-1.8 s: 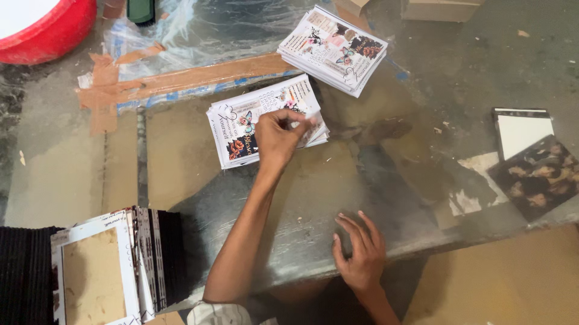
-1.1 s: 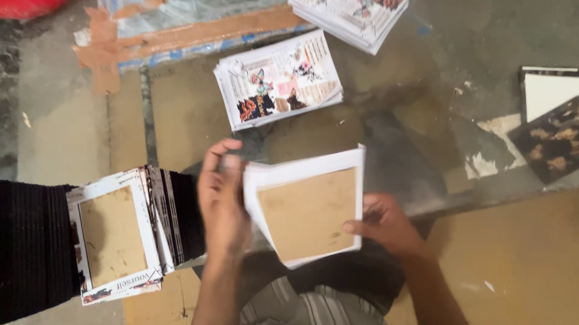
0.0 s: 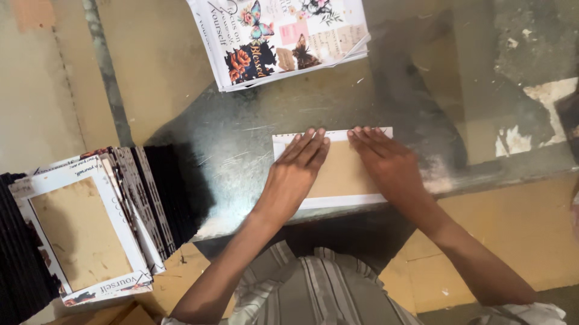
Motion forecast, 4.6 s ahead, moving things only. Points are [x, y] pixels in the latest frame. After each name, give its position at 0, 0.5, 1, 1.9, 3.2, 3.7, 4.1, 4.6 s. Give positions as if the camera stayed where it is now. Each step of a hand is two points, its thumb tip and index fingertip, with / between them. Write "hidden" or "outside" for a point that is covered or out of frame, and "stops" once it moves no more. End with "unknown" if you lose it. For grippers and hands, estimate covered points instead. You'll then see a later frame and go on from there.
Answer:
cardboard cover with butterfly-print paper: [335, 168] [326, 179] [330, 194] [351, 201] [352, 169] [374, 164] [361, 199] [350, 197]
left hand: [311, 164]/[325, 138] [327, 196]/[313, 144] [321, 165]/[303, 143] [320, 189]/[345, 166] [263, 154]/[256, 147] [351, 175]/[336, 180] [332, 150]/[344, 162] [330, 149]/[335, 155]
right hand: [364, 151]/[354, 134] [339, 192]/[350, 148] [324, 209]/[380, 151] [378, 188]/[374, 171] [389, 187]/[435, 146] [398, 187]/[467, 150] [404, 164]/[388, 163] [398, 152]/[380, 155]

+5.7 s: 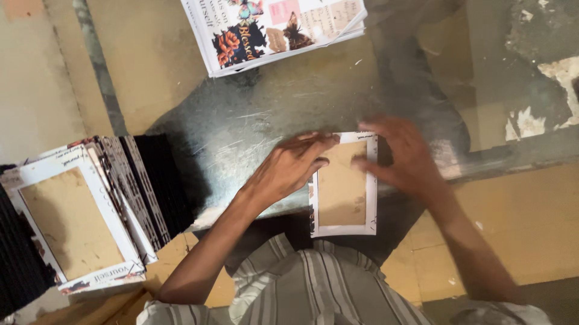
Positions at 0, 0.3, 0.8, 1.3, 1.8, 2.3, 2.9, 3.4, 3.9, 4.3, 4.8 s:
cardboard cover with butterfly-print paper: [343, 183] [340, 183] [342, 179] [339, 177] [357, 149] [356, 142] [355, 144] [354, 165] [325, 183] [325, 182] [328, 176]
left hand: [324, 165]/[333, 140] [325, 146]/[329, 138] [378, 117]/[390, 96] [409, 81]/[430, 48] [345, 113]/[335, 119] [316, 108]/[337, 117] [316, 109]/[331, 120] [321, 141]/[331, 134] [314, 166]/[321, 136] [309, 167]/[323, 151] [359, 87]/[390, 70]
right hand: [359, 164]/[369, 125] [350, 185]/[345, 138] [347, 186]/[366, 148] [343, 174]/[416, 125] [385, 167]/[489, 136] [405, 114]/[386, 115] [419, 104]/[404, 108] [386, 126]/[389, 116] [347, 172]/[356, 132] [337, 186]/[332, 142] [344, 177]/[342, 149]

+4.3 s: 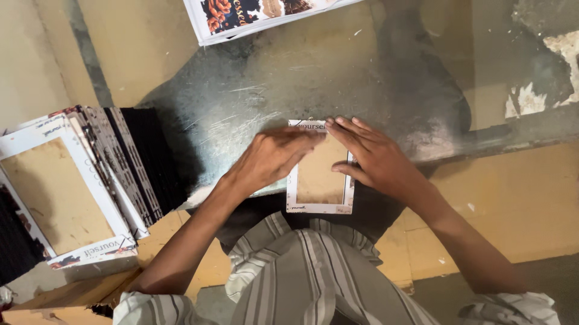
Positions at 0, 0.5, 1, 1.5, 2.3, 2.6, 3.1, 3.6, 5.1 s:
cardboard cover with butterfly-print paper: [321, 167] [324, 161] [329, 157] [335, 169] outside stops
cardboard cover with butterfly-print paper: [270, 3] [270, 3] [270, 3] [270, 3] [270, 3] [270, 3] outside outside outside
left hand: [304, 151]/[319, 135] [359, 70]/[392, 52] [411, 58]/[434, 20] [373, 161]/[347, 145] [250, 207]/[213, 153] outside outside outside outside
right hand: [332, 172]/[329, 126] [340, 163]/[339, 134] [343, 153]/[429, 104] [345, 182]/[411, 129] [359, 143]/[415, 108] [366, 133]/[413, 108] [364, 134]/[393, 115] [371, 131]/[398, 113] [375, 133]/[391, 121]

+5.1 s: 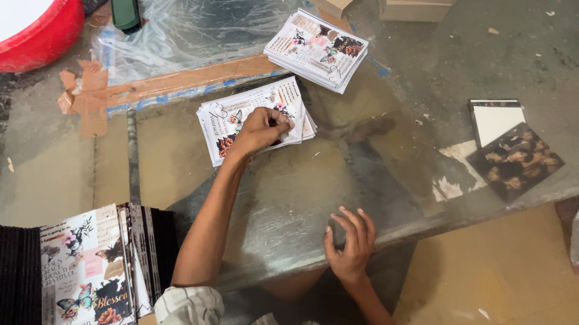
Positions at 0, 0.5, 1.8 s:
cardboard cover with butterfly-print paper: [255, 119] [250, 118] [308, 233]
left hand: [291, 126]/[288, 131] [279, 116]/[278, 128] [262, 210]/[265, 209]
right hand: [330, 228]/[336, 217] [329, 228]/[334, 218] [343, 258]/[341, 227]

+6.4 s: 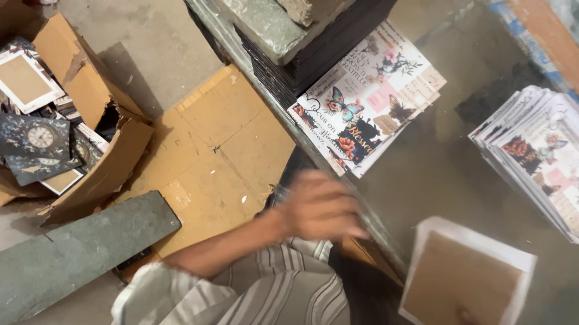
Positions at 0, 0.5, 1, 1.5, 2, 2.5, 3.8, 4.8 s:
cardboard cover with butterfly-print paper: [466, 282] [434, 278] [478, 253] [467, 244] [462, 248] [441, 277] [467, 250] [464, 277]
left hand: [355, 218]/[356, 216] [442, 262]/[474, 273] [471, 222]/[504, 229] [457, 219]/[474, 217] [484, 223]/[468, 208] [529, 254]/outside [447, 206]/[459, 208] [504, 241]/[487, 256]
right hand: [457, 307]/[468, 294] [462, 305]/[465, 294] [506, 269]/[513, 254] [463, 252]/[492, 244] [443, 253]/[515, 265] [461, 300]/[458, 293] [455, 266]/[496, 270] [492, 292]/[487, 280]

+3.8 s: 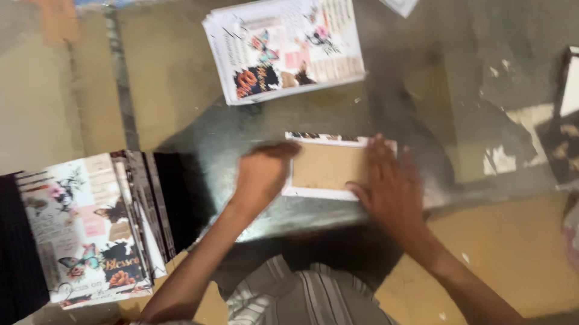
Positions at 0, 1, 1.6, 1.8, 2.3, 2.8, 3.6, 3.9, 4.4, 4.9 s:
cardboard cover with butterfly-print paper: [337, 167] [348, 199] [351, 200] [349, 200] [339, 201] [332, 205] [331, 200] [328, 206] [324, 213] [328, 208]
left hand: [282, 165]/[293, 152] [325, 152]/[340, 166] [319, 159]/[329, 173] [321, 161]/[330, 169] [313, 162]/[318, 155] [315, 186]/[322, 164] [339, 107]/[342, 93] [361, 132]/[367, 109] [358, 131]/[369, 112] [301, 159]/[358, 129]
right hand: [347, 185]/[376, 144] [386, 171]/[376, 164] [391, 156]/[378, 161] [381, 161]/[379, 161] [366, 165]/[368, 154] [346, 200]/[354, 156] [341, 198]/[350, 163] [337, 200]/[376, 156] [325, 234]/[374, 175] [407, 221]/[413, 165]

